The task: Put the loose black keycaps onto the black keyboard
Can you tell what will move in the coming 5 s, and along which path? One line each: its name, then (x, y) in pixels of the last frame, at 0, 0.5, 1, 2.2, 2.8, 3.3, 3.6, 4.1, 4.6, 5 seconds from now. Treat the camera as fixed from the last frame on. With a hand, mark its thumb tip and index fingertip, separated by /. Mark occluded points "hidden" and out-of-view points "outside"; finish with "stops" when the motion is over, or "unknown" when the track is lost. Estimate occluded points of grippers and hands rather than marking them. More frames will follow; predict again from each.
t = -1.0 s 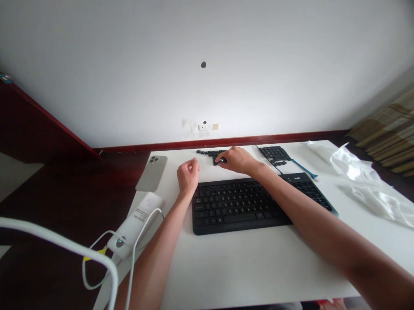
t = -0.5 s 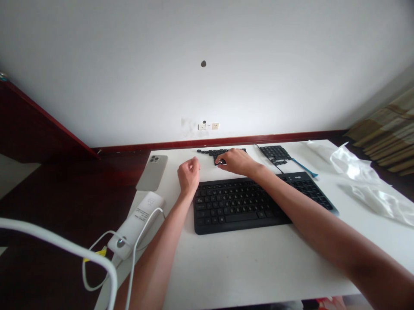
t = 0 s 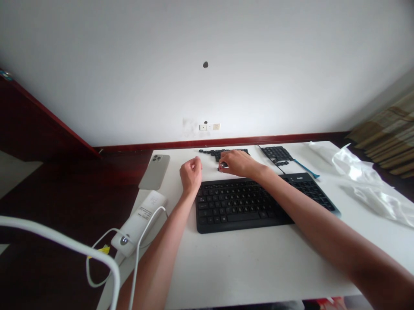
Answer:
small black tool with a metal tip: (224, 164) (235, 161) (247, 199) (242, 207) (257, 183) (246, 197) (243, 203) (243, 198) (247, 163) (226, 157)
black keycap: (220, 167) (225, 169) (237, 205) (235, 212) hidden hidden hidden hidden hidden hidden
right hand: (221, 168)/(221, 168) (228, 171)/(223, 166) (241, 207)/(234, 205) (238, 213)/(235, 211) (236, 180)/(253, 196) (227, 192)/(243, 208) (222, 199)/(240, 214) (224, 195)/(241, 209) (236, 163)/(235, 163) (225, 159)/(219, 156)

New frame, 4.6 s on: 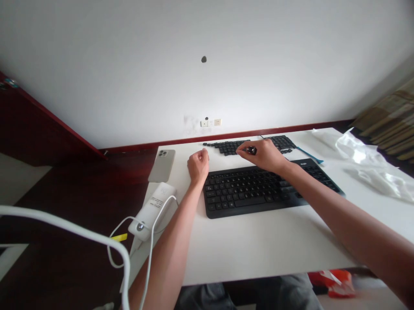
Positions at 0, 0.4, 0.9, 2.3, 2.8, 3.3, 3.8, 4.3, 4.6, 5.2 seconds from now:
small black tool with a metal tip: (251, 151) (229, 148) (226, 155) (233, 177) (233, 180) (234, 181) (233, 182) (234, 177) (231, 180) (228, 183)
right hand: (240, 152)/(239, 152) (229, 150)/(223, 148) (224, 157)/(222, 158) (241, 190)/(237, 190) (244, 190)/(241, 190) (244, 191)/(243, 190) (244, 194)/(243, 192) (242, 191)/(239, 187) (240, 192)/(237, 189) (239, 191)/(235, 189)

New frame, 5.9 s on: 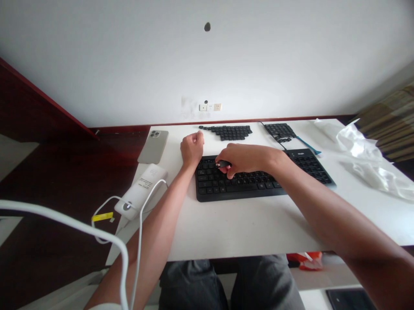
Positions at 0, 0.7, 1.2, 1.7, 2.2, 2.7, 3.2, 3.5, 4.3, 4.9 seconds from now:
small black tool with a metal tip: (223, 164) (225, 167) (224, 168) (224, 170) (222, 172) (228, 157) (244, 167) (240, 170) stops
right hand: (232, 175)/(229, 173) (235, 177)/(233, 175) (233, 176)/(232, 175) (230, 173)/(229, 174) (233, 171)/(225, 173) (227, 171)/(227, 165) (234, 177)/(232, 174) (231, 177)/(230, 178) stops

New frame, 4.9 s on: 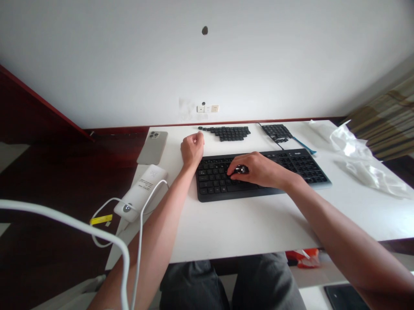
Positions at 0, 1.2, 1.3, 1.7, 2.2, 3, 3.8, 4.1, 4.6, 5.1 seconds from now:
small black tool with a metal tip: (241, 170) (241, 169) (240, 170) (240, 170) (238, 192) (241, 166) (225, 129) (222, 132) (218, 139) (219, 138)
black keycap: hidden hidden hidden hidden hidden hidden (221, 139) (220, 139) (214, 145) (216, 147)
right hand: (233, 176)/(228, 176) (232, 176)/(228, 176) (232, 176)/(228, 176) (232, 176)/(228, 176) (249, 190)/(228, 176) (240, 167)/(229, 169) (224, 131)/(219, 131) (222, 134)/(218, 134) (216, 144)/(215, 143) (221, 146)/(217, 146)

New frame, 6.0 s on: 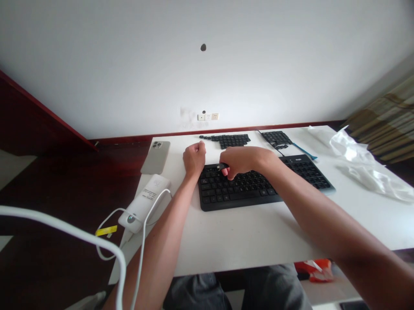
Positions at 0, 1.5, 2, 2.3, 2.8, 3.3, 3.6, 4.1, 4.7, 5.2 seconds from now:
small black tool with a metal tip: (223, 165) (234, 149) (228, 140) (225, 144) (225, 147) (233, 141) (229, 144) (243, 149) (240, 175) (236, 179)
black keycap: hidden (225, 147) (223, 147) (223, 152) (226, 154) (229, 154) (229, 154) (240, 162) hidden hidden
right hand: (231, 179)/(230, 177) (236, 163)/(234, 159) (227, 145)/(225, 144) (226, 152)/(224, 150) (226, 154)/(225, 151) (232, 151)/(234, 148) (231, 155)/(231, 153) (244, 161)/(239, 159) (253, 186)/(249, 185) (251, 188)/(246, 185)

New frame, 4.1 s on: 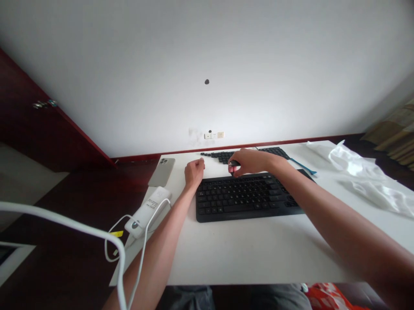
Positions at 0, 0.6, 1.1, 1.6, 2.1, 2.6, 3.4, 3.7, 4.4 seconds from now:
small black tool with a metal tip: (235, 164) (231, 187) (229, 192) (225, 195) (228, 189) (225, 186) (226, 169) stops
right hand: (236, 175)/(232, 173) (244, 198)/(240, 197) (242, 200)/(239, 197) (239, 196)/(235, 199) (240, 203)/(236, 198) (238, 204)/(234, 193) (216, 174)/(226, 174) (222, 171)/(225, 174) (222, 171)/(226, 174)

